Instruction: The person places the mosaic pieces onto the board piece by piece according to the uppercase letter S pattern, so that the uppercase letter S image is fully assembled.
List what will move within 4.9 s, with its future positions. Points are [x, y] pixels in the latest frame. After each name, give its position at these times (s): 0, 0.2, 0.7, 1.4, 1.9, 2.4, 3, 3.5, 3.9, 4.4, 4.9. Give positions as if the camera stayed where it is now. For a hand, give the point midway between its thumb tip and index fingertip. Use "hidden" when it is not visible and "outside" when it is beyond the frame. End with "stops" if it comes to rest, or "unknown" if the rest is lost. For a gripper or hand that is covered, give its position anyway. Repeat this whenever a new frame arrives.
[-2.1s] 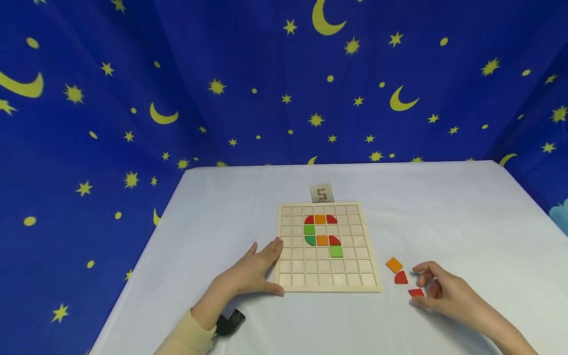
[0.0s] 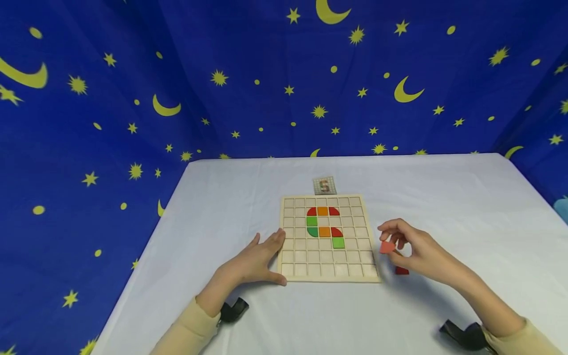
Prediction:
red quarter-circle mosaic piece: [387, 248] [374, 247] [352, 248] [340, 253] stops
right hand: [382, 243] [368, 243] [347, 243] [334, 251] [333, 253] [333, 254] [334, 252] [363, 235] [385, 235] [400, 240] [399, 248]

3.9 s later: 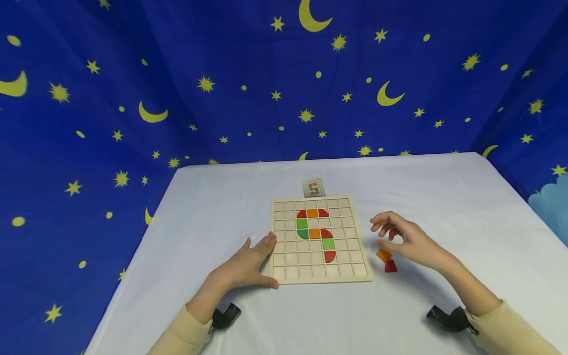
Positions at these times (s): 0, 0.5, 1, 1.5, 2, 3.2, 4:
orange square mosaic piece: [384, 255] [384, 255] [384, 255] [384, 254] [383, 255] [385, 239] [375, 233]
right hand: [373, 234] [387, 239] [386, 246] [380, 253] [379, 252] [383, 238] [374, 232]

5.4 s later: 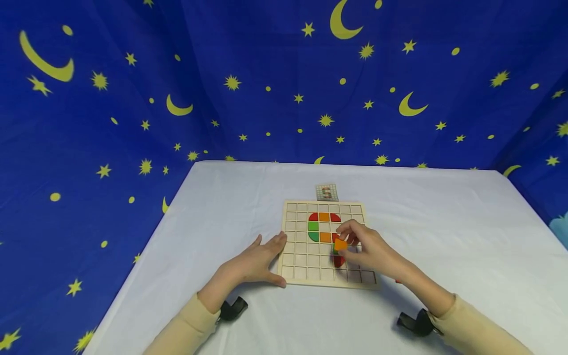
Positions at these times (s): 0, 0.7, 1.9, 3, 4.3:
orange square mosaic piece: [340, 245] [328, 250] [326, 259] stops
right hand: [337, 243] [324, 248] [321, 256] [343, 239] [397, 263]

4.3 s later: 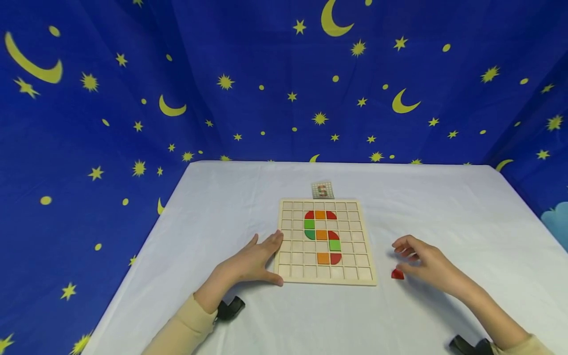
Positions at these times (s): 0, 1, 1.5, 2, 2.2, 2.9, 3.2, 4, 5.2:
red quarter-circle mosaic piece: [398, 274] [396, 272] [396, 270] [396, 269] [395, 268] [395, 268] [397, 264] [391, 245] [344, 243]
right hand: [392, 258] [391, 266] [392, 264] [389, 268] [389, 268] [392, 267] [393, 262] [388, 242] [341, 240]

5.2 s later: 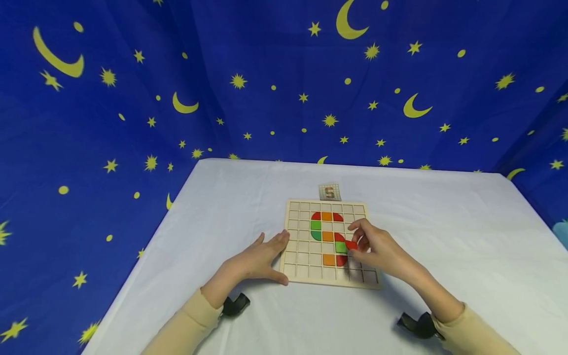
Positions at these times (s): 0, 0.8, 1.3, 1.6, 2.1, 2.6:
red quarter-circle mosaic piece: [351, 245] [322, 252] [314, 255] [315, 256] [315, 257] hidden
right hand: [348, 242] [319, 250] [311, 253] stops

